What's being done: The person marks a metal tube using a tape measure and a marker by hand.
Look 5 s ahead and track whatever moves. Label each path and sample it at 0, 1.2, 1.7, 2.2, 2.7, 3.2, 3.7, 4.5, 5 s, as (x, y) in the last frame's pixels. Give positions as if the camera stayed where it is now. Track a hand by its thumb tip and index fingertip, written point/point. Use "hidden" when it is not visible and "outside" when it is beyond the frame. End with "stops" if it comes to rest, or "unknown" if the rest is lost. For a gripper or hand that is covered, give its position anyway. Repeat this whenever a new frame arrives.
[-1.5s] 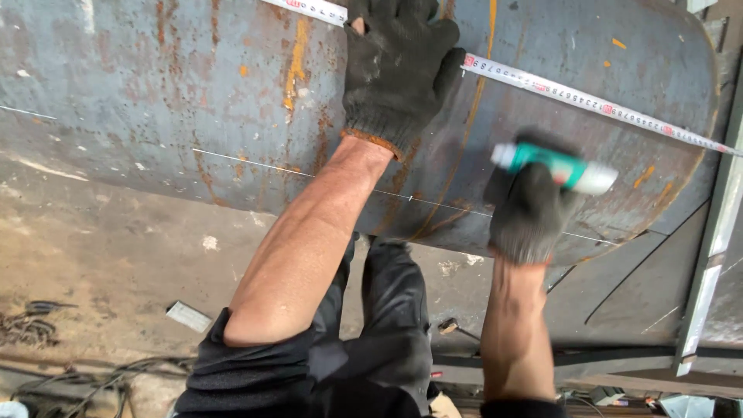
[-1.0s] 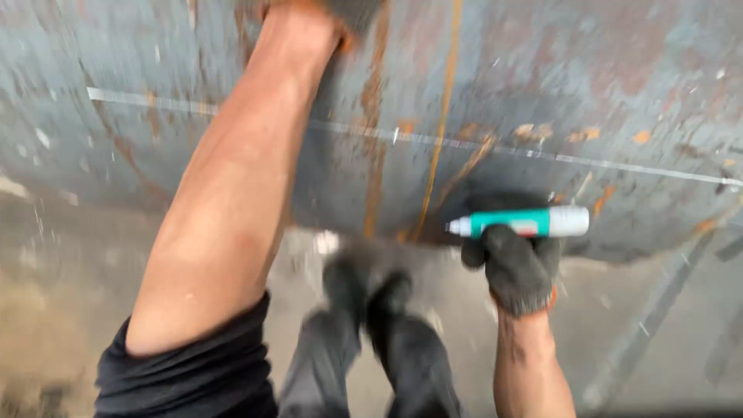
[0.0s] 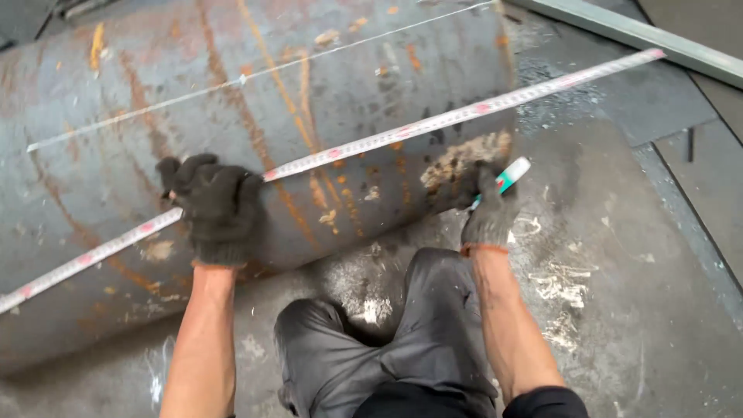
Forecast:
white tape measure strip: (319, 159) (321, 206) (331, 203) (325, 206) (311, 211) (309, 207) (305, 210) (295, 219) (287, 220)
teal and white marker: (503, 182) (554, 137) (556, 138) (554, 138) (551, 137) (556, 135) (561, 136) (555, 162) (368, 207)
left hand: (255, 183)/(246, 187) (283, 216)/(277, 220) (290, 215)/(280, 217) (294, 217)/(282, 221) (292, 217)/(279, 219) (283, 223)/(265, 222) (280, 224)/(262, 222) (274, 223)/(259, 223) (257, 216)/(255, 213)
right hand: (484, 171)/(483, 164) (529, 131)/(531, 142) (531, 131)/(530, 137) (529, 131)/(527, 138) (525, 128)/(524, 139) (531, 125)/(532, 139) (534, 125)/(534, 137) (556, 134)/(530, 141) (348, 218)/(344, 203)

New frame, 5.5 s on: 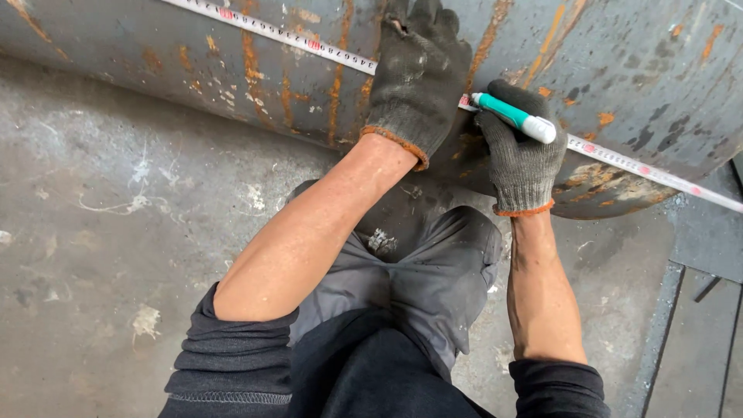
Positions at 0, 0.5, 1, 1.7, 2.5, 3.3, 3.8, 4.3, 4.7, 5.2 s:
white tape measure strip: (464, 101) (467, 102) (468, 103) (467, 104) (464, 103) (454, 109) (488, 149) outside outside outside
teal and white marker: (513, 117) (511, 115) (511, 115) (511, 116) (508, 118) (540, 171) (646, 299) outside hidden hidden
left hand: (443, 67)/(445, 52) (444, 65)/(448, 42) (448, 65)/(448, 45) (446, 65)/(447, 42) (444, 66)/(445, 50) (466, 94)/(456, 78) (498, 127)/(492, 93) outside unknown
right hand: (485, 111)/(496, 87) (481, 109)/(497, 85) (480, 106)/(498, 84) (480, 107)/(497, 84) (478, 109)/(496, 88) (514, 169)/(521, 144) (622, 284)/(620, 259) outside unknown

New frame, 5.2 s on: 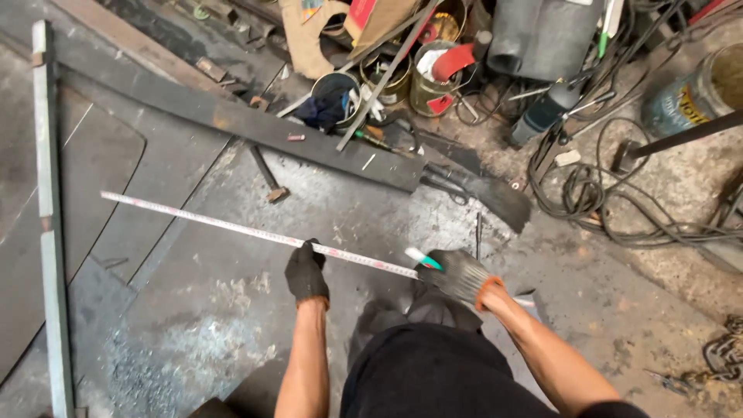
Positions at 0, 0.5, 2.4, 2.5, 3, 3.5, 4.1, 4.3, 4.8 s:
white tape measure strip: (269, 236) (289, 109) (279, 99) stops
teal and white marker: (424, 259) (454, 172) (416, 61) (415, 45) (389, 43) (392, 40) (432, 10) (427, 35) (411, 192)
flexible flat metal strip: (351, 64) (351, 64) (351, 64) (351, 64) (351, 64) (352, 62) outside outside (243, 229)
left hand: (306, 242)/(315, 240) (298, 118)/(305, 119) (323, 101)/(329, 107) (329, 99)/(338, 104) (394, 133)/(404, 139) (401, 136)/(407, 140) (327, 121)/(341, 126) (320, 118)/(338, 118) (338, 201)/(348, 189)
right hand: (422, 272)/(428, 268) (441, 175)/(448, 185) (407, 67)/(421, 74) (410, 50)/(416, 54) (404, 51)/(400, 40) (400, 32)/(398, 20) (392, 89)/(400, 80) (395, 71)/(404, 59) (407, 205)/(403, 197)

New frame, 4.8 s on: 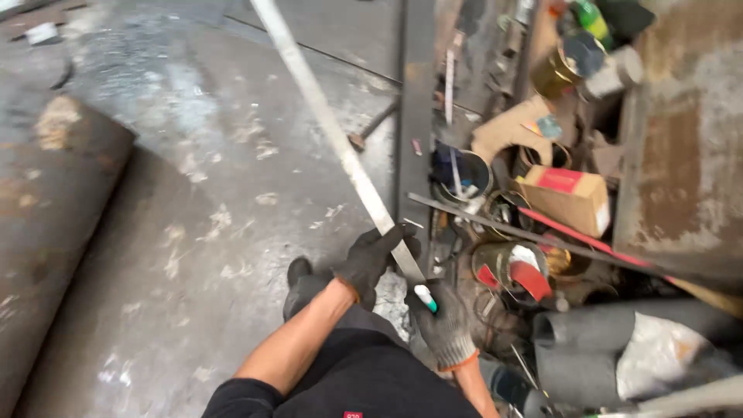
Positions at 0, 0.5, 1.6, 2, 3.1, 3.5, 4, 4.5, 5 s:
teal and white marker: (426, 298) (144, 328) outside outside (30, 203) stops
flexible flat metal strip: (337, 139) outside outside outside outside outside outside outside outside
left hand: (400, 234)/(412, 238) (39, 305)/(73, 286) outside outside outside outside outside outside outside
right hand: (412, 299)/(419, 292) (135, 341)/(127, 332) outside outside (16, 209)/(23, 208) (12, 210)/(20, 208) (10, 215)/(21, 211) (10, 215)/(24, 210) (11, 212)/(29, 210)

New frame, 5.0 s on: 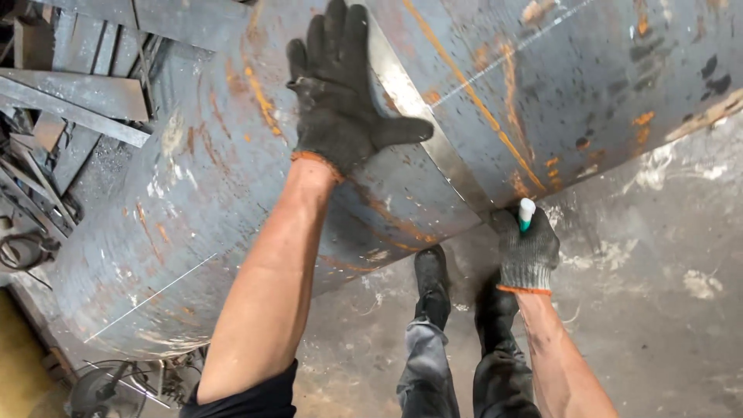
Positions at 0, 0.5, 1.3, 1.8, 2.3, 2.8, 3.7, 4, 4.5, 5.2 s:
flexible flat metal strip: (418, 116) (418, 108) (426, 115) (426, 113) (423, 110) (420, 108) (421, 108) (418, 105) (432, 117) (417, 91)
left hand: (428, 139)/(348, 13) (430, 140)/(357, 10) (431, 138)/(369, 20) (426, 135)/(372, 30) (422, 135)/(370, 40) (424, 134)/(367, 29) (423, 120)/(369, 26) (424, 109)/(354, 11) (424, 115)/(376, 74) (413, 101)/outside
right hand: (500, 211)/(516, 213) (500, 214)/(515, 211) (500, 214)/(512, 213) (499, 213)/(512, 211) (497, 215)/(510, 212) (495, 213)/(509, 211) (500, 208)/(516, 208) (490, 207)/(511, 218) (496, 207)/(526, 216) (490, 208)/(537, 208)

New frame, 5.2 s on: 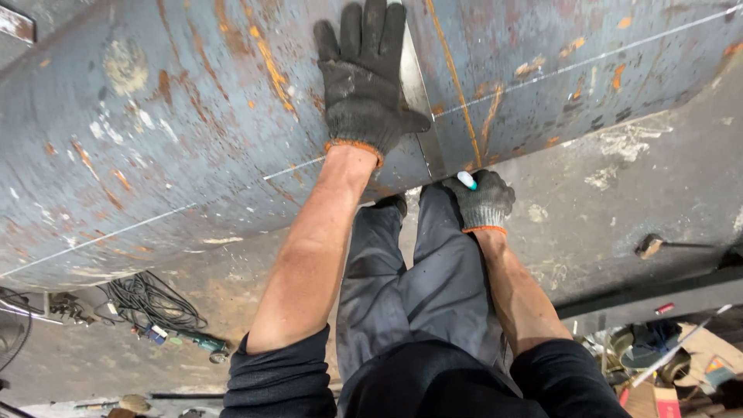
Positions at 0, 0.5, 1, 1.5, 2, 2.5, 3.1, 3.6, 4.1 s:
teal and white marker: (467, 180) (467, 183) (496, 163) outside outside outside outside outside outside
flexible flat metal strip: (416, 91) (407, 69) (401, 55) (394, 43) (390, 39) (395, 48) (402, 49) stops
left hand: (432, 128)/(393, 5) (412, 96)/outside (413, 90)/outside (407, 91)/outside (401, 87)/outside (406, 94)/outside (406, 98)/outside (413, 88)/(391, 20) (411, 95)/(392, 34)
right hand: (444, 182)/(473, 183) (444, 182)/(471, 182) (479, 165)/(481, 157) outside outside outside outside outside outside

